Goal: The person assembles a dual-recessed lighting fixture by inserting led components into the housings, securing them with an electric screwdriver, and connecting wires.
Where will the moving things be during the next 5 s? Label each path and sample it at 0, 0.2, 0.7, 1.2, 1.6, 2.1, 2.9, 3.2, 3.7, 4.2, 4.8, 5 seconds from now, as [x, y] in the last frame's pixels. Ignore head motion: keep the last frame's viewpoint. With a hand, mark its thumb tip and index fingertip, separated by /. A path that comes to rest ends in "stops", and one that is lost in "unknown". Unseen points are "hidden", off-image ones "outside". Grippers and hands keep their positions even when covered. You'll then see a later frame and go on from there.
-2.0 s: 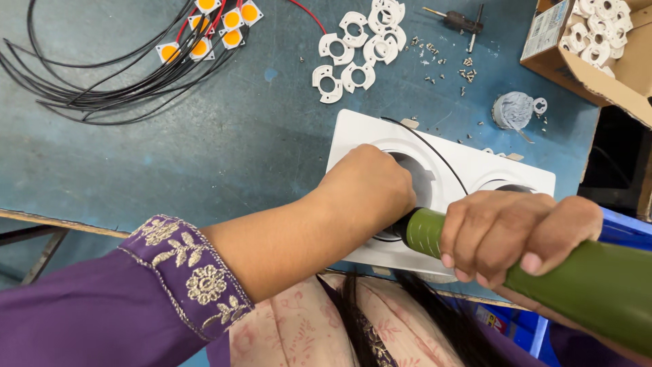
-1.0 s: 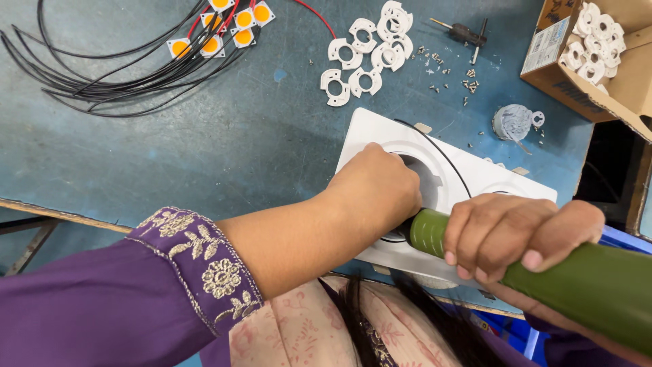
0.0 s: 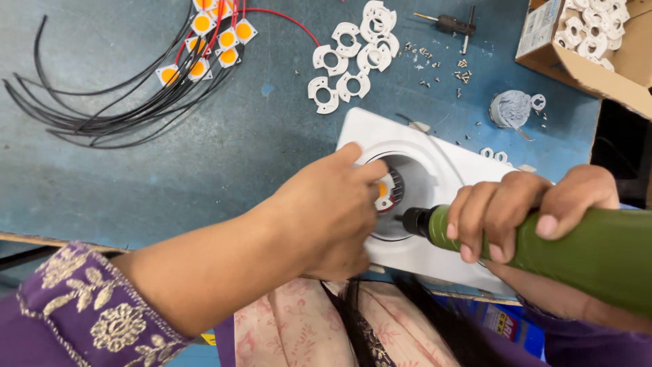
green electric screwdriver: [540, 245] [545, 242] [527, 240] [519, 218] [520, 229] [516, 228] [516, 217] [515, 221] [505, 222] [497, 228] [510, 211] [515, 205]
white dual recessed light fixture: [446, 204] [447, 204] [438, 208] [430, 211] [431, 211] [430, 211] [427, 208] [425, 209] stops
left hand: [357, 263]/[327, 234] [343, 273]/[330, 224] [342, 256]/[326, 225] [348, 256]/[325, 223] [351, 257]/[340, 221] [347, 253]/[324, 232] [340, 251]/[329, 226] [339, 250]/[323, 226] [342, 249]/[333, 219] [334, 252]/[330, 221] [339, 240]/[331, 214] [336, 239]/[332, 212]
right hand: outside/[553, 238] outside/[576, 240] [497, 267]/[550, 238] [644, 265]/[525, 202] [604, 249]/[522, 216] [600, 228]/[518, 216] [637, 262]/[520, 205] [623, 253]/[520, 211] [579, 234]/[525, 207] [541, 267]/[525, 215] outside/[533, 193] outside/[541, 196]

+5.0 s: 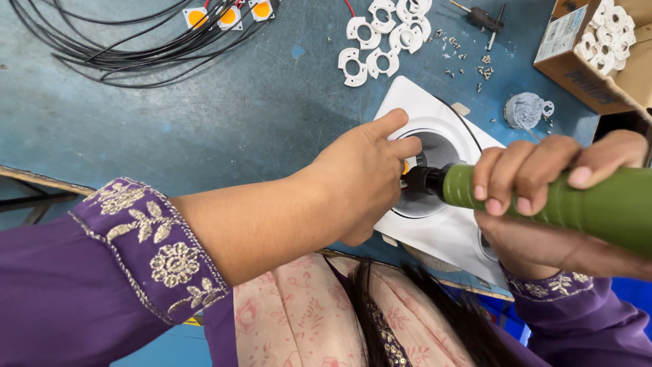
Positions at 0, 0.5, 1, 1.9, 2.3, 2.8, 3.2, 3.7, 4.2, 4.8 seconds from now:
green electric screwdriver: [544, 198] [545, 197] [547, 207] [546, 188] [555, 191] [577, 187] [554, 178] [543, 169] [540, 166] [543, 162]
left hand: [357, 219]/[353, 193] [359, 218]/[351, 196] [355, 228]/[351, 201] [365, 230]/[358, 197] [368, 232]/[370, 191] [373, 187]/[400, 153] [376, 176]/[401, 151] [390, 174]/[435, 129] [398, 182]/[430, 127] [388, 176]/[429, 130]
right hand: outside/[573, 191] outside/[573, 184] outside/[558, 191] outside/[549, 174] outside/[571, 174] outside/[578, 165] outside/[579, 156] outside/[555, 147] outside/[554, 144] outside/[560, 140]

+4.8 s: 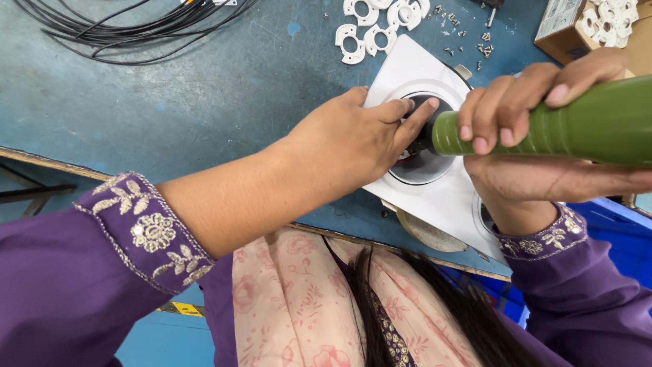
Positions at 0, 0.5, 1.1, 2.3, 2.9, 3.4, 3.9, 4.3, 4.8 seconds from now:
green electric screwdriver: [540, 125] [538, 112] [549, 123] [570, 139] [562, 138] [567, 146] [542, 143] [541, 152] [576, 118]
white dual recessed light fixture: [458, 167] [462, 170] [461, 167] [469, 163] [468, 163] [467, 161] [466, 162] [464, 159] [473, 156]
left hand: [388, 150]/[428, 101] [366, 168]/[409, 75] [353, 179]/[395, 76] [375, 209]/[410, 90] [372, 222]/[407, 88] [385, 211]/[411, 91] [391, 217]/[413, 91] [393, 214]/[404, 93] [395, 215]/[409, 94]
right hand: outside/[557, 102] outside/[514, 96] outside/[525, 114] outside/[547, 136] outside/[544, 131] [591, 156]/[508, 153] [581, 165]/[509, 158] [515, 168]/[484, 158] outside/[540, 116]

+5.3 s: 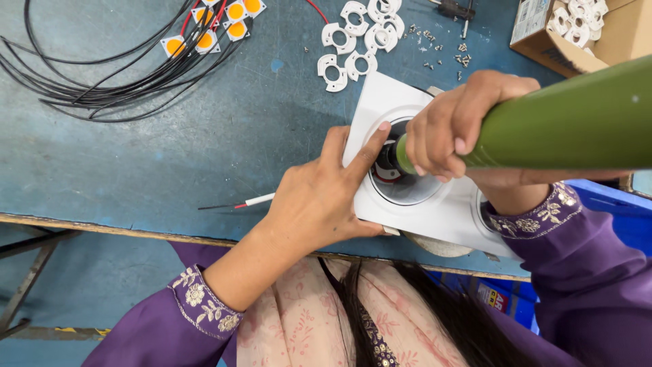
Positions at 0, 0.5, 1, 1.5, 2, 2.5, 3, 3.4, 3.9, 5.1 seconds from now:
green electric screwdriver: [525, 131] [484, 148] outside outside outside stops
white dual recessed light fixture: [448, 173] [441, 164] [463, 168] [471, 167] [454, 156] [448, 162] [439, 123] [444, 104] [460, 99] [495, 147]
left hand: [382, 235]/[382, 122] [382, 228]/[379, 114] [383, 229]/[382, 115] [384, 217]/[400, 132] [376, 219]/[364, 123] [378, 120]/[393, 97] [404, 79]/[395, 56] [415, 124]/[409, 72] [454, 223]/[430, 144] unknown
right hand: [531, 120]/[468, 148] [474, 144]/[446, 161] outside outside [623, 212]/outside [520, 223]/[526, 189] [504, 218]/[502, 182] [526, 216]/[509, 165] [547, 243]/[532, 166] [591, 227]/[554, 166]

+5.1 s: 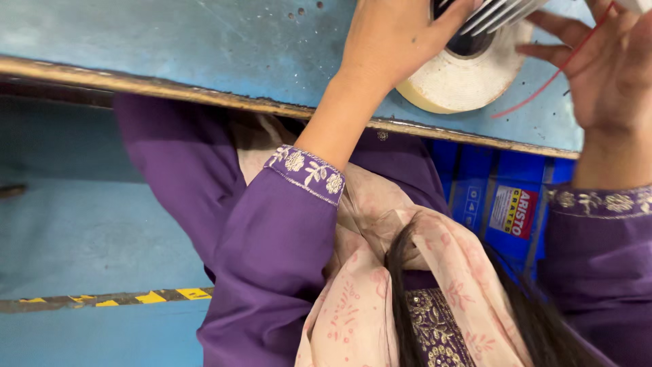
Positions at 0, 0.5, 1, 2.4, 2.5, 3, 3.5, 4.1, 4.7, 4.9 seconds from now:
white dual recessed light fixture: [509, 10] [434, 18] [459, 26] outside outside outside outside outside outside outside
red and black LED lead wires: [570, 59] [541, 88] outside [565, 101] [581, 94] outside outside [608, 27] [603, 5] [572, 7]
right hand: [647, 44]/outside [543, 145]/[537, 130] [578, 8]/outside [562, 105]/[538, 108] [561, 99]/[539, 99] outside outside [577, 24]/[574, 12] [576, 16]/outside [566, 13]/outside

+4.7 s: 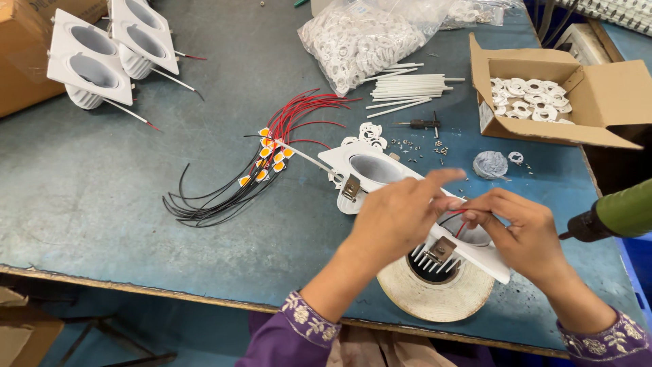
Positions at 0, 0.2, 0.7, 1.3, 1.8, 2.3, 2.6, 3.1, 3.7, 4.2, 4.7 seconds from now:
white dual recessed light fixture: [413, 194] [413, 194] [405, 224] [398, 228] [396, 224] [396, 225] [394, 225] [406, 227] [406, 226] [411, 218] [404, 219]
red and black LED lead wires: [461, 213] [464, 210] [489, 227] [489, 234] [486, 231] [486, 228] [486, 232] [499, 232] [493, 234] [497, 221] hidden
left hand: [451, 208]/[452, 181] [426, 264]/[436, 212] [415, 292]/[428, 254] [402, 282]/[416, 268] [398, 279]/[415, 267] [405, 287]/[416, 265] [403, 289]/[415, 268] [412, 293]/[423, 265] [411, 292]/[423, 263] [421, 290]/[409, 268] [414, 279]/[406, 273]
right hand: [474, 213]/[467, 205] [469, 212]/[463, 204] [461, 256]/[447, 248] [452, 275]/[445, 263] [448, 275]/[442, 269] [443, 269]/[438, 262] [439, 271]/[442, 264] [452, 271]/[435, 267] [441, 272]/[434, 268] [437, 264]/[422, 260] [441, 265]/[434, 260]

